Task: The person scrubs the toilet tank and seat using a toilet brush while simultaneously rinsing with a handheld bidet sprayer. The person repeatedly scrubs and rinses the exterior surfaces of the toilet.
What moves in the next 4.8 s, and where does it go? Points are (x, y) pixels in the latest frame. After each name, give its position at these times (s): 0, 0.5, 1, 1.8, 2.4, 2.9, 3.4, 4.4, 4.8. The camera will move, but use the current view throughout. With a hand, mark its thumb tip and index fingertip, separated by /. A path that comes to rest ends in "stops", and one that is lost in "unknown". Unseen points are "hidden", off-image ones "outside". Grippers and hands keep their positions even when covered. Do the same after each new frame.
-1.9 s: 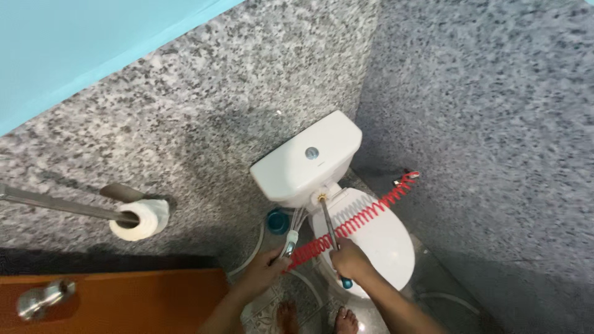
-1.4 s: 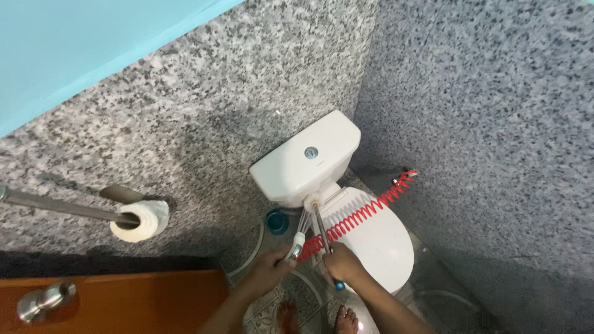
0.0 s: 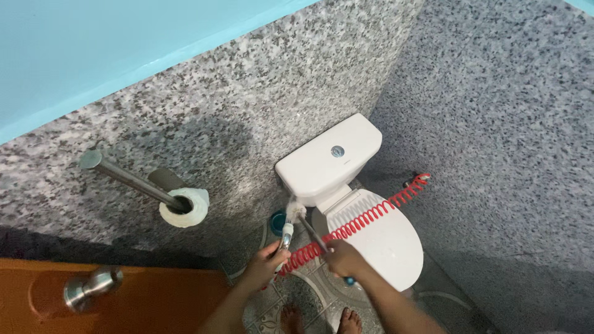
toilet brush with metal shaft and teal grip: (319, 242) (331, 246) (394, 219) (387, 223) (378, 226) (377, 233) (380, 236) (368, 238) (375, 225)
white and chrome bidet sprayer with red coiled hose: (285, 240) (288, 234) (343, 226) (352, 239) (352, 212) (340, 212) (343, 219) (337, 226) (337, 226)
left hand: (286, 252)/(287, 242) (287, 244)/(288, 235) (346, 236)/(346, 235) (357, 248)/(355, 244) (358, 221)/(354, 213) (346, 221)/(342, 214) (345, 226)/(344, 220) (341, 235)/(337, 228) (342, 236)/(339, 225)
right hand: (323, 256)/(321, 250) (335, 257)/(333, 261) (394, 233)/(388, 229) (387, 236)/(387, 240) (387, 238)/(379, 233) (389, 246)/(379, 237) (390, 252)/(380, 241) (373, 253)/(363, 245) (376, 237)/(373, 231)

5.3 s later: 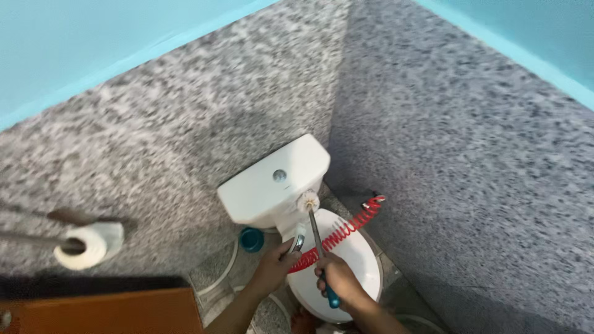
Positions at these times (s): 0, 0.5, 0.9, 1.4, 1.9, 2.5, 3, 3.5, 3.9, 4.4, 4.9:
toilet brush with metal shaft and teal grip: (319, 247) (365, 199) (366, 183) (354, 193) (363, 207) (360, 207) (359, 219) (367, 235) (348, 211) (342, 238) (325, 251)
white and chrome bidet sprayer with red coiled hose: (297, 243) (329, 220) (355, 214) (341, 201) (354, 210) (356, 236) (349, 247) (341, 255) (331, 272) (300, 279) (264, 288)
left hand: (299, 254)/(297, 240) (333, 231)/(329, 220) (360, 223)/(353, 214) (347, 207)/(343, 202) (361, 218)/(351, 211) (363, 243)/(357, 238) (354, 253)/(347, 247) (348, 262)/(342, 256) (336, 279)/(328, 272) (304, 288)/(303, 280) (264, 303)/(264, 283)
right hand: (322, 262)/(320, 265) (372, 219)/(366, 212) (382, 204)/(376, 192) (370, 207)/(363, 202) (377, 220)/(370, 210) (367, 223)/(360, 216) (368, 233)/(362, 232) (375, 256)/(370, 250) (356, 228)/(354, 227) (355, 263)/(353, 260) (333, 278)/(332, 279)

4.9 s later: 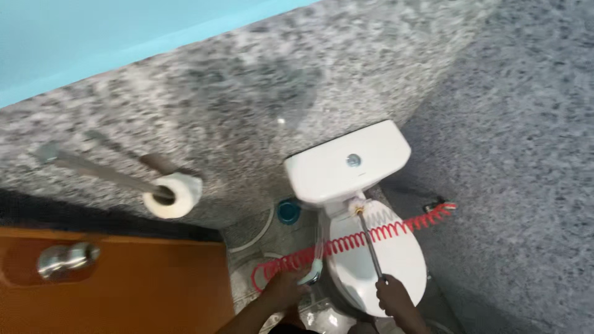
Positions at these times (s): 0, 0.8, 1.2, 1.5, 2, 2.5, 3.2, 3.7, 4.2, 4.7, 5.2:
toilet brush with metal shaft and teal grip: (373, 254) (303, 238) (252, 234) (257, 231) (278, 255) (308, 243) (298, 236) (278, 242) (273, 233) (282, 236) (278, 241)
white and chrome bidet sprayer with red coiled hose: (310, 275) (246, 252) (223, 247) (221, 238) (216, 223) (210, 231) (243, 213) (214, 187) (231, 199) (227, 185) (240, 175)
left hand: (308, 290)/(311, 270) (235, 245)/(248, 239) (209, 245)/(228, 234) (207, 237)/(228, 225) (209, 224)/(223, 216) (202, 237)/(215, 218) (243, 221)/(250, 203) (209, 196)/(229, 192) (228, 197)/(240, 184) (224, 187)/(238, 175) (239, 176)/(248, 164)
right hand: (377, 283)/(374, 283) (319, 283)/(317, 277) (253, 255)/(256, 264) (252, 245)/(255, 254) (281, 294)/(282, 296) (308, 310)/(305, 292) (290, 258)/(289, 261) (260, 273)/(261, 271) (257, 262)/(258, 263) (262, 271)/(267, 267) (259, 284)/(264, 280)

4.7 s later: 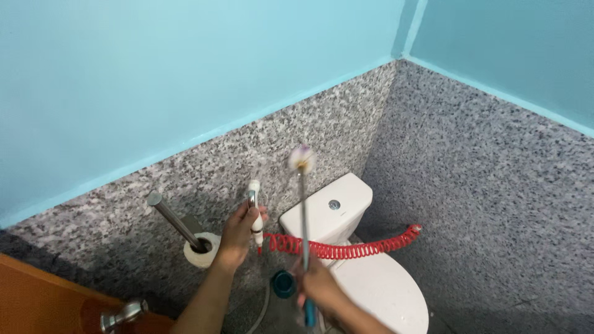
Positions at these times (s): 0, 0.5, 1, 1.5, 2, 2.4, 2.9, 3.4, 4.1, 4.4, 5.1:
toilet brush with metal shaft and teal grip: (305, 236) (301, 246) (307, 240) (340, 193) (328, 212) (287, 244) (294, 250) (309, 235) (327, 218) (363, 197) (355, 192)
white and chrome bidet sprayer with red coiled hose: (254, 210) (262, 203) (274, 193) (283, 198) (270, 203) (266, 208) (267, 209) (284, 203) (308, 183) (320, 168) (331, 160)
left hand: (254, 209)/(259, 203) (262, 201)/(265, 195) (277, 196)/(280, 195) (285, 202)/(284, 194) (271, 205)/(276, 205) (268, 209)/(272, 206) (267, 211)/(273, 209) (285, 205)/(289, 203) (308, 186)/(311, 185) (320, 170)/(326, 173) (331, 161)/(335, 163)
right hand: (297, 267)/(299, 265) (294, 285)/(297, 282) (302, 272)/(303, 271) (327, 224)/(328, 223) (312, 230)/(311, 233) (280, 284)/(282, 292) (287, 270)/(289, 275) (298, 253)/(301, 260) (329, 237)/(330, 236) (347, 218)/(346, 219) (341, 210)/(342, 214)

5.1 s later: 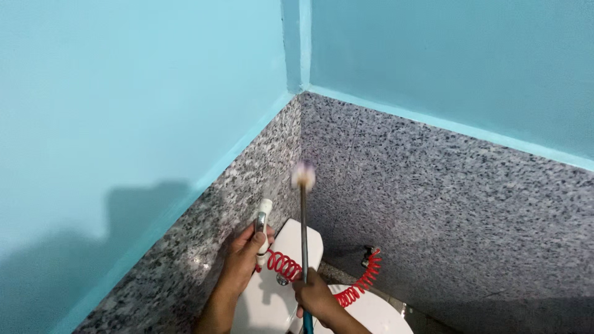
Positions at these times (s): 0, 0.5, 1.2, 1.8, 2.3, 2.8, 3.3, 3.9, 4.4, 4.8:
toilet brush with metal shaft and teal grip: (304, 249) (342, 238) (402, 275) (398, 270) (404, 255) (380, 264) (411, 260) (399, 268) (373, 266) (395, 275)
white and chrome bidet sprayer with red coiled hose: (262, 227) (278, 213) (330, 235) (324, 239) (331, 247) (335, 248) (331, 243) (334, 254) (324, 276) (337, 264)
left hand: (261, 232)/(268, 227) (275, 210)/(281, 205) (329, 229)/(336, 229) (323, 234)/(328, 230) (334, 248)/(333, 239) (339, 245)/(340, 239) (333, 241)/(333, 233) (335, 254)/(337, 247) (325, 276)/(326, 273) (341, 262)/(341, 257)
right hand: (295, 281)/(298, 283) (345, 255)/(350, 264) (414, 290)/(407, 279) (411, 285)/(404, 275) (438, 290)/(430, 272) (405, 295)/(403, 288) (433, 275)/(438, 288) (417, 278)/(417, 283) (379, 281)/(375, 280) (399, 280)/(397, 284)

